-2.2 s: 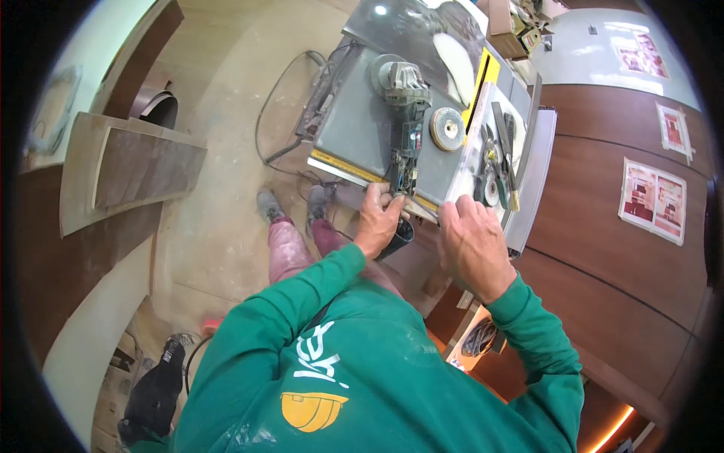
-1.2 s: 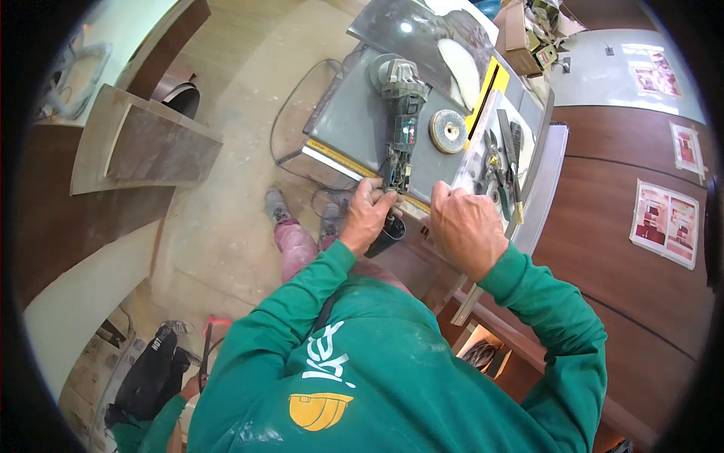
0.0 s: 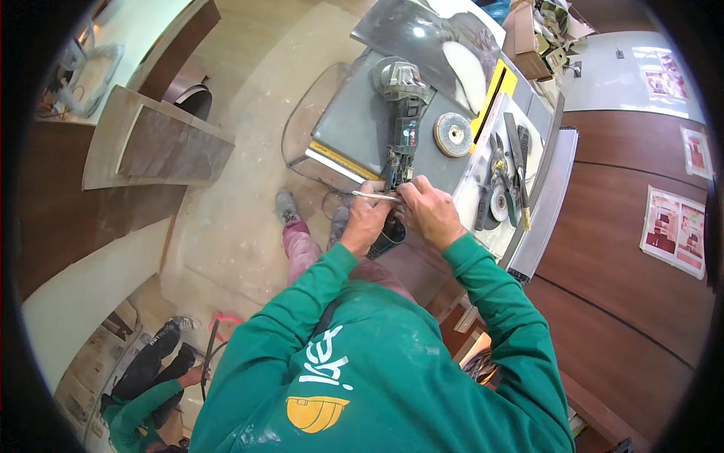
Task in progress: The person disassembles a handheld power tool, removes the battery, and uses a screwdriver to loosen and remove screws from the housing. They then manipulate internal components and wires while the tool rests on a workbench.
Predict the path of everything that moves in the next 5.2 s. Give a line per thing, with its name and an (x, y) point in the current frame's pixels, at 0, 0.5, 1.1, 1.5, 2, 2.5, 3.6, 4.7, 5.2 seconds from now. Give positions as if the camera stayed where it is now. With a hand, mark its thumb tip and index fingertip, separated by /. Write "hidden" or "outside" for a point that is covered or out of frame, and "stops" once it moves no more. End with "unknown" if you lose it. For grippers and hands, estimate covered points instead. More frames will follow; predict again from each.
angle grinder: (405, 120) (402, 120) (396, 124) (395, 124) (391, 125) (384, 121) (397, 122) stops
blue-handled screwdriver: (398, 199) (401, 198) (438, 216) (435, 202) (427, 199) (419, 196) (405, 214) (397, 206) (389, 209)
left hand: (396, 195)/(391, 186) (389, 198)/(385, 185) (389, 197)/(384, 185) (385, 197)/(376, 181) (371, 191)/(377, 179) (363, 188)/(365, 175) (381, 196)/(367, 180) (385, 192)/(379, 183) (386, 193)/(379, 183)
right hand: (401, 210)/(407, 197) (402, 203)/(406, 191) (422, 211)/(425, 208) (417, 198)/(419, 198) (413, 194)/(415, 192) (409, 193)/(410, 189) (405, 215)/(402, 198) (401, 207)/(402, 196) (401, 206)/(400, 200)

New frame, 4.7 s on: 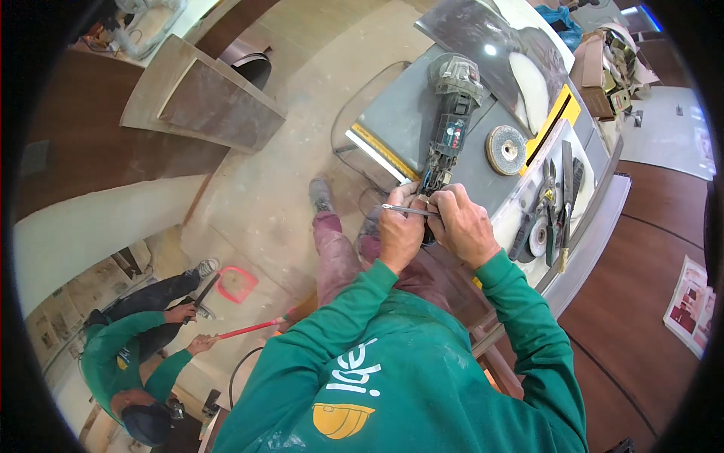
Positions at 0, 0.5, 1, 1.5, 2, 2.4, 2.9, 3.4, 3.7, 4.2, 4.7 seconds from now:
blue-handled screwdriver: (430, 213) (421, 213) (422, 216) (432, 212) (432, 214) (429, 211) (439, 199) (446, 201) (443, 196) (462, 208) (482, 252)
right hand: (434, 215)/(438, 202) (434, 213)/(434, 206) (435, 214)/(431, 207) (442, 211)/(440, 204) (443, 213)/(438, 204) (439, 215)/(435, 202) (436, 202)/(441, 197) (440, 202)/(447, 202) (440, 199)/(447, 201) (448, 206)/(452, 199) (480, 270)/(488, 242)

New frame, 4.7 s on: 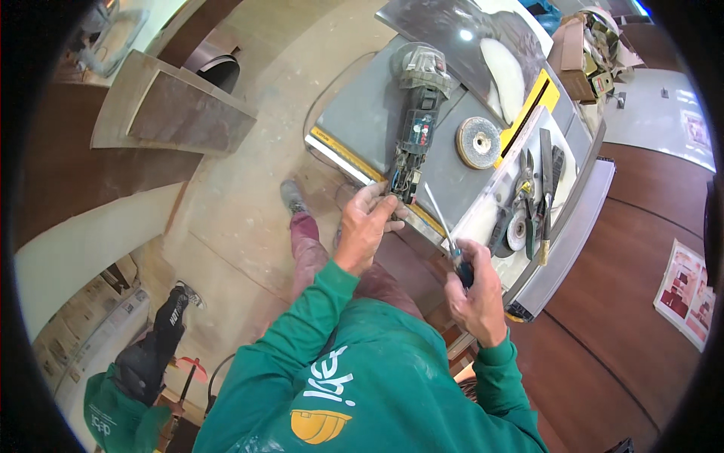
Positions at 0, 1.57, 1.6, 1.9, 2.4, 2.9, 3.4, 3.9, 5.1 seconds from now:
blue-handled screwdriver: (456, 251) (401, 222) (401, 224) (398, 223) (398, 216) (468, 240) (446, 237) (446, 237) (433, 225)
left hand: (394, 195)/(392, 184) (389, 209)/(388, 197) (389, 209)/(388, 196) (388, 211)/(386, 194) (391, 208)/(389, 197) (396, 196)/(392, 191) stops
right hand: (454, 271)/(461, 241) (406, 225)/(404, 203) (404, 226)/(403, 204) (406, 225)/(403, 203) (405, 222)/(403, 198) (488, 269)/(491, 241) (462, 269)/(463, 249) (462, 266)/(462, 246) (459, 261)/(452, 235)

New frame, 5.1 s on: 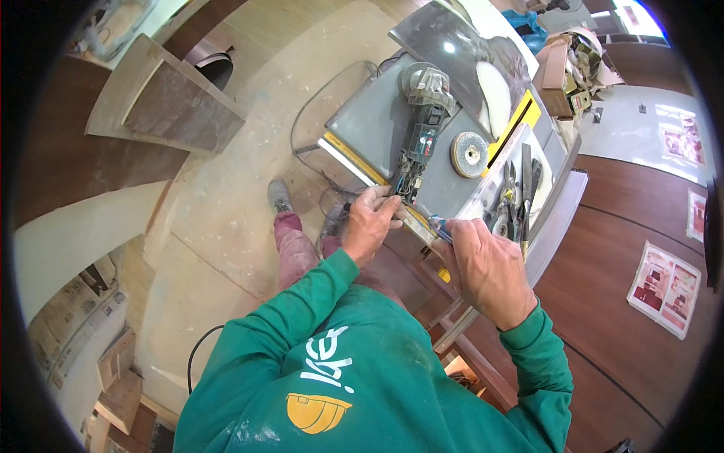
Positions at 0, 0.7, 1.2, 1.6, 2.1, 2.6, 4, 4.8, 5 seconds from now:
angle grinder: (423, 134) (424, 133) (426, 129) (426, 129) (425, 130) (426, 130) (432, 132) (437, 134) (437, 139)
blue-handled screwdriver: (437, 224) (427, 222) (434, 216) (432, 223) (446, 212) (440, 219) (442, 222) (450, 234) (447, 236)
left hand: (397, 196)/(393, 190) (397, 202)/(394, 189) (400, 200)/(394, 189) (400, 200)/(394, 187) (401, 200)/(394, 187) (402, 201)/(397, 188) (406, 203)/(403, 191) (411, 206)/(403, 200) (411, 208)/(402, 200)
right hand: (458, 255)/(453, 233) (437, 254)/(435, 234) (452, 243)/(452, 232) (447, 242)/(448, 228) (460, 231)/(477, 222) (457, 241)/(463, 234) (450, 242)/(450, 223) (456, 250)/(460, 221) (458, 264)/(446, 231)

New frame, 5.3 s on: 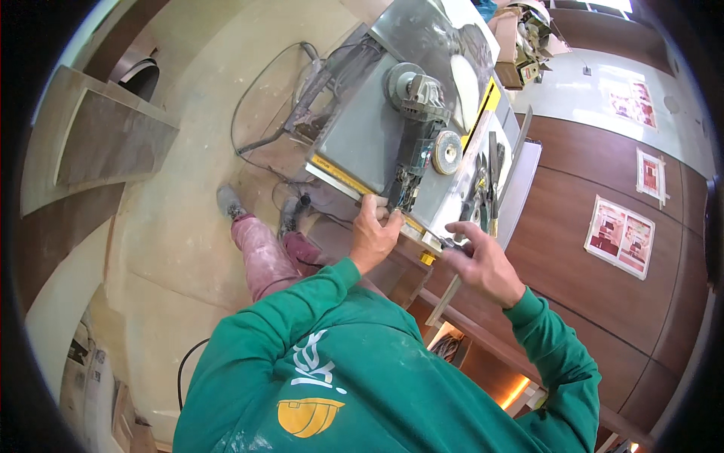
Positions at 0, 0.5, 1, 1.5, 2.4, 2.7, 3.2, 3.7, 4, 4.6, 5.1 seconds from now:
angle grinder: (416, 140) (415, 140) (417, 140) (417, 138) (408, 134) (408, 136) (438, 146) (446, 142) (445, 141) (457, 136) (457, 128)
blue-handled screwdriver: (447, 242) (449, 240) (447, 243) (445, 240) (473, 213) (439, 185) (454, 193) hidden hidden hidden hidden
left hand: (398, 212)/(386, 204) (397, 212)/(385, 203) (397, 212)/(385, 204) (397, 212)/(385, 203) (390, 204)/(379, 196) (393, 201)/(384, 197) (409, 189)/(418, 187) (430, 193)/(434, 183) (440, 214)/(419, 189) (448, 203)/(437, 185) (447, 185)/(441, 174)
right hand: (451, 249)/(452, 229) (454, 246)/(453, 223) (451, 257)/(447, 233) (449, 252)/(443, 234) (483, 231)/(489, 218) (431, 189)/(439, 188) (421, 181)/(422, 167) (463, 124)/(420, 118) (454, 108)/(419, 113) (460, 102)/(434, 104) (460, 91)/(434, 92)

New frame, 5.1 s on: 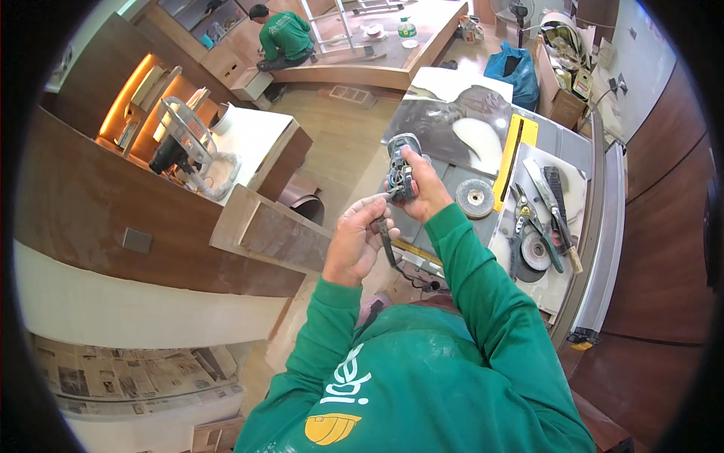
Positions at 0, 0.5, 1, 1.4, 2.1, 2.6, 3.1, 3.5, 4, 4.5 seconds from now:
angle grinder: (402, 168) (405, 169) (413, 185) (416, 198) (421, 204) (422, 200) (423, 201) (419, 199) (417, 200) (414, 195)
left hand: (377, 200)/(384, 198) (394, 211)/(396, 204) (412, 244)/(409, 233) (417, 259)/(416, 255) (418, 243)/(416, 243) (418, 240)/(423, 235) (420, 239)/(428, 237) (417, 240)/(421, 239) (416, 238)/(414, 236) (401, 223)/(419, 226)
right hand: (404, 146)/(398, 157) (411, 149)/(401, 160) (425, 174)/(408, 187) (430, 193)/(413, 202) (430, 208)/(421, 221) (428, 249)/(436, 230) (432, 247)/(440, 230) (426, 246)/(432, 235) (423, 245)/(429, 237) (421, 246)/(427, 222)

